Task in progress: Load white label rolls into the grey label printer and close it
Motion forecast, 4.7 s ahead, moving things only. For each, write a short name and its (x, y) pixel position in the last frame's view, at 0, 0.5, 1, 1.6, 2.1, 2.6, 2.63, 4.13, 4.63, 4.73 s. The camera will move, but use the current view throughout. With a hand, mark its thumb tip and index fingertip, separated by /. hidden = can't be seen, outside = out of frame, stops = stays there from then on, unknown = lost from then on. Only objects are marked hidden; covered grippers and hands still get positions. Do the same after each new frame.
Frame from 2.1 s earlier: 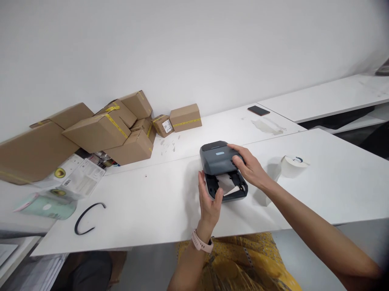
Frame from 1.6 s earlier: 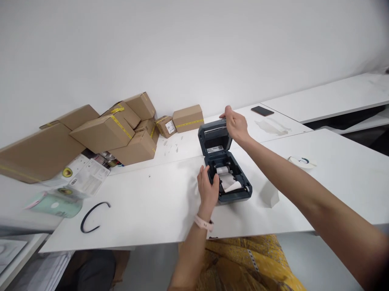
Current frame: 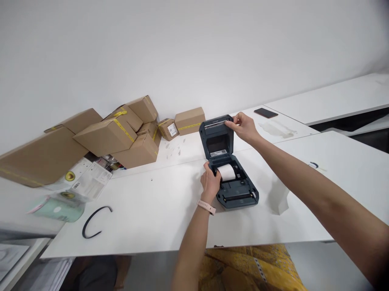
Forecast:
small white label roll: (226, 172) (226, 172) (228, 174) (231, 177) (245, 160) (257, 161) (257, 161) (259, 163) stops
right hand: (227, 123)/(236, 125) (227, 143)/(231, 147) (217, 161)/(219, 164) (227, 173)/(225, 172) (250, 167)/(245, 160) (259, 166)/(254, 157) (258, 166)/(252, 157) (311, 180)/(324, 162) (300, 174)/(313, 162) (307, 174)/(315, 163)

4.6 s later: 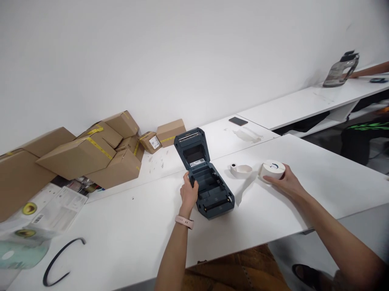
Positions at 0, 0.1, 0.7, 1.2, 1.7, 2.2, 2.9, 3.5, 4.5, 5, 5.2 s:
large white label roll: (272, 171) (275, 172) (209, 185) (201, 180) (200, 181) (202, 183) (204, 182) (204, 182) (203, 181) hidden hidden
left hand: (195, 181)/(190, 173) (195, 181)/(190, 173) (194, 183)/(188, 174) (194, 183)/(188, 172) (193, 183)/(195, 175) (193, 184)/(194, 175) (193, 184)/(194, 175) (194, 183)/(194, 175) (194, 183)/(187, 172) (175, 183)/(172, 172) (189, 187)/(183, 176)
right hand: (265, 176)/(274, 164) (269, 176)/(275, 165) (221, 195)/(201, 181) (211, 187)/(200, 177) (211, 188)/(200, 179) (209, 191)/(198, 181) (230, 232)/(211, 197) (223, 224)/(210, 221) (191, 127)/(189, 130) (215, 175)/(207, 162) (222, 192)/(215, 173)

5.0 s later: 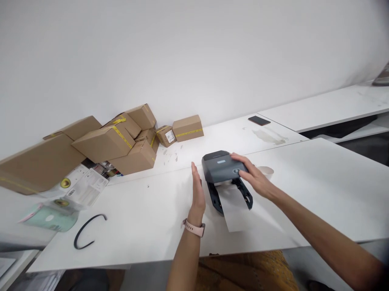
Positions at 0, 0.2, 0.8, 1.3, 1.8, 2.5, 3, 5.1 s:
left hand: (195, 175)/(192, 164) (209, 180)/(202, 169) (218, 190)/(202, 182) (219, 194)/(208, 183) (221, 194)/(209, 182) (218, 197)/(205, 184) (214, 197)/(206, 187) (226, 212)/(209, 193)
right hand: (239, 170)/(231, 157) (244, 189)/(238, 170) (245, 186)/(243, 177) (246, 189)/(243, 179) (247, 189)/(247, 178) (242, 194)/(235, 186) (230, 198)/(225, 192) (256, 196)/(246, 182)

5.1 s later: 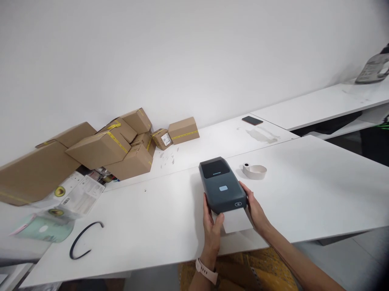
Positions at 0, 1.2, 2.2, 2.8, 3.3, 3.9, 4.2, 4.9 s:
grey label printer: (222, 185) (220, 179) stops
large white label roll: hidden (216, 177) (216, 179) (219, 168) (317, 167) (288, 168) stops
left hand: (221, 212)/(205, 194) (209, 203)/(207, 193) (206, 177)/(198, 170) stops
right hand: (249, 195)/(240, 182) (213, 119)/(210, 135) (221, 184)/(212, 172) (226, 177)/(215, 162) (299, 172)/(295, 159) (301, 171)/(293, 157) (257, 159)/(253, 159) (251, 172)/(249, 168)

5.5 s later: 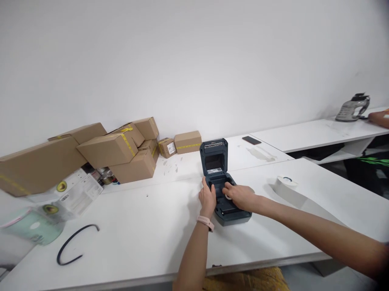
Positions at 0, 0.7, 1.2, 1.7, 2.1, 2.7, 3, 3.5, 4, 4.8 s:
left hand: (212, 185)/(204, 177) (212, 185)/(205, 178) (212, 185)/(205, 177) (214, 185)/(208, 179) (215, 185)/(215, 190) (233, 214)/(240, 216) (232, 217)/(240, 217) (235, 219)/(243, 220) (237, 222)/(243, 222) (238, 224)/(244, 224)
right hand: (236, 198)/(227, 195) (229, 194)/(222, 191) (224, 191)/(220, 191) (222, 188)/(219, 191) (223, 188)/(221, 191) (225, 195)/(222, 192) (224, 195)/(220, 191) (226, 194)/(221, 193) (226, 193)/(221, 191) (234, 138)/(230, 134)

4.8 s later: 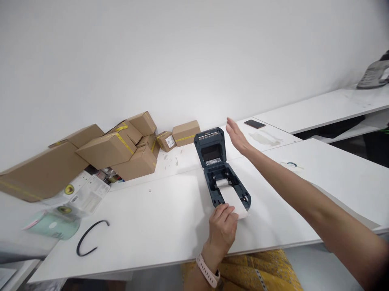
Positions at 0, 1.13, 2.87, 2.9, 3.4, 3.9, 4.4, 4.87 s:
grey label printer: (222, 178) (226, 187) (225, 186) (225, 186) (224, 185) (225, 184) (225, 181) (223, 178)
left hand: (234, 217)/(240, 217) (225, 218)/(223, 208) (220, 201)/(210, 190) (220, 201)/(210, 190) (219, 201)/(210, 188) (232, 208)/(209, 189) (231, 209)/(214, 188) (232, 209)/(214, 189)
right hand: (227, 127)/(224, 123) (241, 191)/(236, 179) (235, 199)/(228, 188) (235, 198)/(228, 188) (234, 197)/(228, 188) (232, 182)/(227, 170) (220, 136)/(217, 142) (214, 119)/(215, 126)

